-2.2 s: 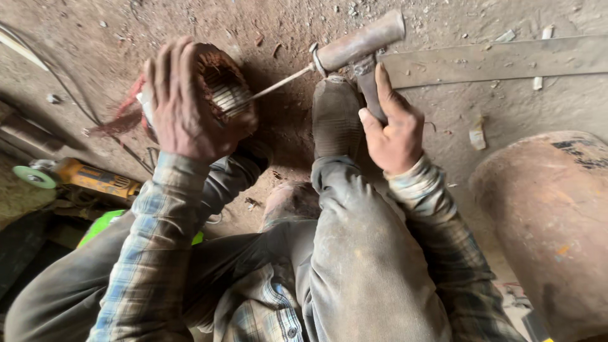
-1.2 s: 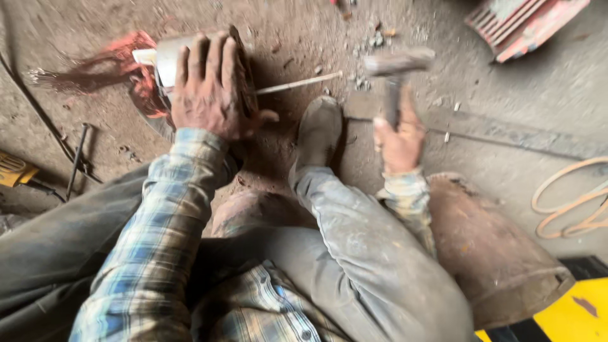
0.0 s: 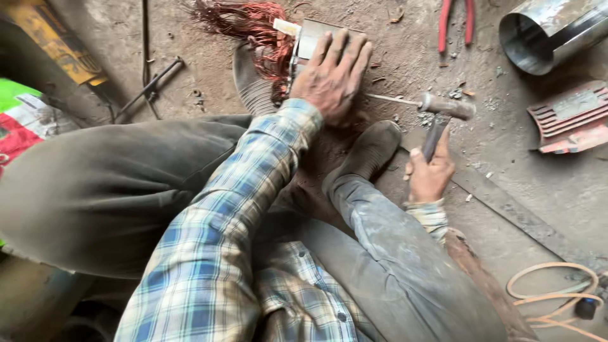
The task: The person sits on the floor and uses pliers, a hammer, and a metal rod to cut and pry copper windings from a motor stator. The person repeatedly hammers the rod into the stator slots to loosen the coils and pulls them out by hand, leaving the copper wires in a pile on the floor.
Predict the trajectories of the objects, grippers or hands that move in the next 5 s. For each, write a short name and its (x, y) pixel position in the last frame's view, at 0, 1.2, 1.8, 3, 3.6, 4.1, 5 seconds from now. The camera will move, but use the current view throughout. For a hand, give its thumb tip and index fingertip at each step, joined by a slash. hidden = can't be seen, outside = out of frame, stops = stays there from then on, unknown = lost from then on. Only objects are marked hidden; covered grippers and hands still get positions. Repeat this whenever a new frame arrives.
motor stator with copper windings: (323, 59) (320, 55) (323, 53) (330, 59) (326, 55) (323, 54) (326, 42)
hammer: (438, 128) (476, 138) (421, 118) (440, 121) (451, 116) (449, 136) (449, 136)
red-handled pliers: (456, 21) (456, 21) (456, 21) (456, 21) (456, 21) (456, 21) outside
left hand: (351, 76)/(364, 41) (365, 113)/(360, 40) (359, 68)/(374, 33) (363, 73)/(373, 35) (360, 70)/(371, 34) (359, 78)/(377, 51) (362, 77)/(375, 44)
right hand: (419, 149)/(453, 126) (443, 142)/(467, 129) (408, 142)/(443, 117) (410, 141)/(445, 116) (431, 127)/(449, 110) (391, 96)/(393, 100) (462, 14)/outside

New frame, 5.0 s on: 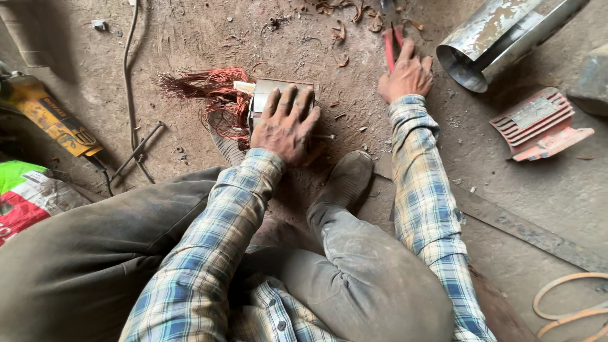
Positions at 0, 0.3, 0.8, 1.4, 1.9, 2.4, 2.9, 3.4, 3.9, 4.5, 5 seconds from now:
motor stator with copper windings: (275, 106) (276, 111) (291, 120) stops
hammer: (400, 177) (400, 177) (400, 177) (400, 177) (400, 177) (430, 148) (403, 86) (352, 148) (373, 130) (371, 140) (410, 140)
red-handled pliers: (392, 34) (402, 79) (392, 196) (344, 166) (343, 160) (345, 158) (350, 162) (354, 170) (356, 162) (366, 166) (372, 171)
left hand: (309, 133)/(316, 106) (309, 129)/(320, 101) (346, 166)/(334, 138) (362, 176)/(359, 166) (361, 191)/(339, 159) (362, 190)/(349, 174) (368, 194)/(352, 177) (373, 199)/(351, 177) (373, 197)/(355, 179) (380, 201)/(366, 177) (386, 202)/(360, 177)
right hand: (394, 72)/(408, 44) (402, 112)/(404, 90) (402, 223)/(397, 206) (354, 199)/(343, 180) (417, 172)/(420, 158) (416, 156)/(435, 149) (406, 113)/(380, 79) (306, 165)/(284, 152) (309, 154)/(289, 143) (315, 178)/(280, 163) (344, 174)/(319, 160)

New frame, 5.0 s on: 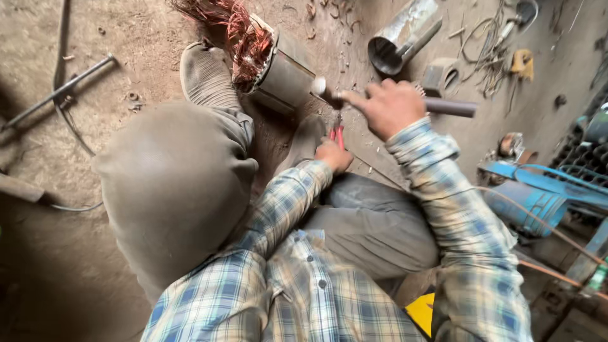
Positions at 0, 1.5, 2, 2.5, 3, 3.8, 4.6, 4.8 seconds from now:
motor stator with copper windings: (282, 70) (282, 70) (282, 70) (282, 70) (282, 70) (259, 61) (261, 68) (258, 68)
hammer: (380, 101) (370, 130) (431, 94) (410, 117) (376, 118) stops
thin metal rod: hidden hidden (357, 100) (379, 99) (402, 89) (272, 45) (265, 31) (266, 29)
red-handled pliers: (336, 133) (347, 166) (352, 151) (359, 151) (350, 129) (333, 81) stops
left hand: (347, 157)/(319, 142) (354, 176)/(350, 153) (346, 168)/(341, 155) (353, 175)/(355, 155) (354, 156)/(362, 117) (224, 46)/(215, 58) (219, 13)/(220, 29) (212, 21)/(208, 28)
right hand: (368, 106)/(346, 96) (363, 129)/(343, 121) (436, 114)/(440, 92) (392, 114)/(383, 105) (407, 110)/(409, 102) (273, 42)/(275, 30) (265, 30)/(266, 24) (264, 26)/(265, 22)

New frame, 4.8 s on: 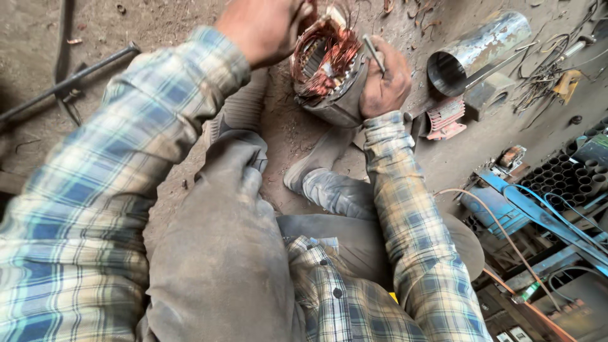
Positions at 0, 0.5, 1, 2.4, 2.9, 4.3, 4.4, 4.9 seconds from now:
motor stator with copper windings: (334, 74) (337, 69) (334, 71) (334, 61) (337, 58) (341, 57) (341, 57) (329, 56)
thin metal rod: (375, 55) (365, 47) (360, 50) (350, 60) (352, 64) (362, 34) (361, 38) (352, 40)
left hand: (304, 13)/(291, 15) (330, 97)/(301, 84) (331, 43)/(308, 53) (319, 55)/(297, 60) (323, 38)/(310, 40) (313, 11)/(313, 33) (310, 18)/(307, 46) outside
right hand: (376, 54)/(375, 39) (373, 47)/(375, 32) (374, 48)/(375, 33) (372, 51)/(376, 33) (373, 52)/(376, 32) (377, 31)/(376, 20) (378, 33)/(378, 20) (377, 46)/(374, 24)

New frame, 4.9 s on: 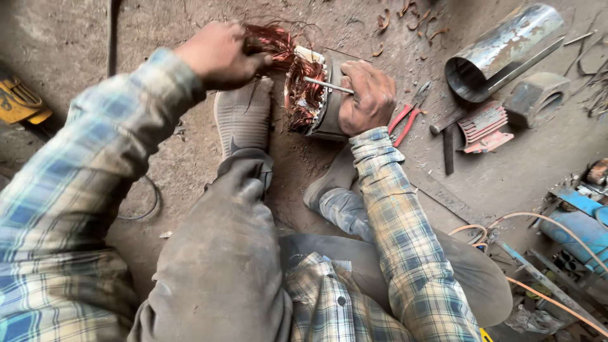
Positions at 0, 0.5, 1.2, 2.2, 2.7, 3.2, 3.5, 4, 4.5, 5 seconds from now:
motor stator with copper windings: (328, 95) (324, 85) (311, 62) (295, 54) (321, 59) (311, 64) (337, 76) (325, 59) stops
thin metal rod: (329, 85) (324, 71) hidden (307, 61) (365, 76) (360, 115) hidden hidden hidden hidden
long dark metal bolt: (115, 125) (115, 125) (115, 125) (115, 125) (115, 125) (115, 125) (115, 125) (115, 125) (73, 48) outside
left hand: (269, 63)/(253, 53) (296, 121)/(287, 90) (309, 69)/(296, 58) (284, 67)/(266, 61) (296, 101)/(290, 53) (294, 112)/(287, 76) (320, 130)/(318, 77) (101, 82)/(98, 62) (88, 33)/(92, 12) outside
right hand: (353, 86)/(346, 69) (354, 77)/(346, 57) (345, 77)/(352, 51) (346, 63)/(337, 51) (382, 96)/(389, 83) (354, 127)/(355, 121) (363, 144)/(370, 135) (342, 118)/(344, 109) (409, 129)/(418, 108) outside/(568, 320)

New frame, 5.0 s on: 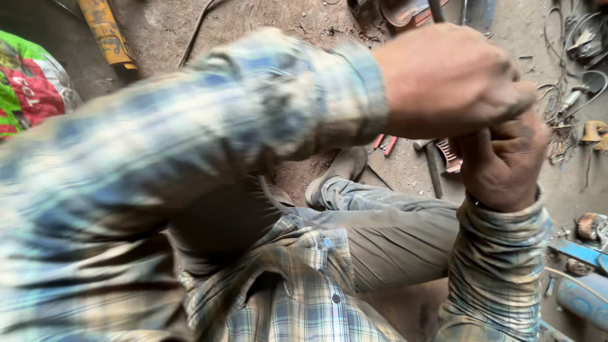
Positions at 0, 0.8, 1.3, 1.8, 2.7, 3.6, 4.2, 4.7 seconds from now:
motor stator with copper windings: (325, 92) (324, 92) (332, 95) (332, 93) (328, 94) (329, 81) (345, 82) (345, 88)
long dark metal bolt: (439, 17) (335, 90) (328, 83) (318, 77) (329, 94) (463, 32) (367, 49) (363, 62)
left hand: (504, 101)/(488, 95) (371, 130)/(380, 111) (361, 117)/(365, 95) (362, 111)/(363, 89) (365, 111)/(363, 94) (349, 121)/(345, 117) (320, 92)/(319, 87) (325, 95)/(317, 85)
right hand: (472, 111)/(474, 108) (366, 108)/(360, 99) (366, 103)/(356, 94) (352, 97)/(340, 92) (363, 111)/(357, 103) (450, 85)/(457, 74) (367, 76)/(372, 70) (364, 78)/(366, 75)

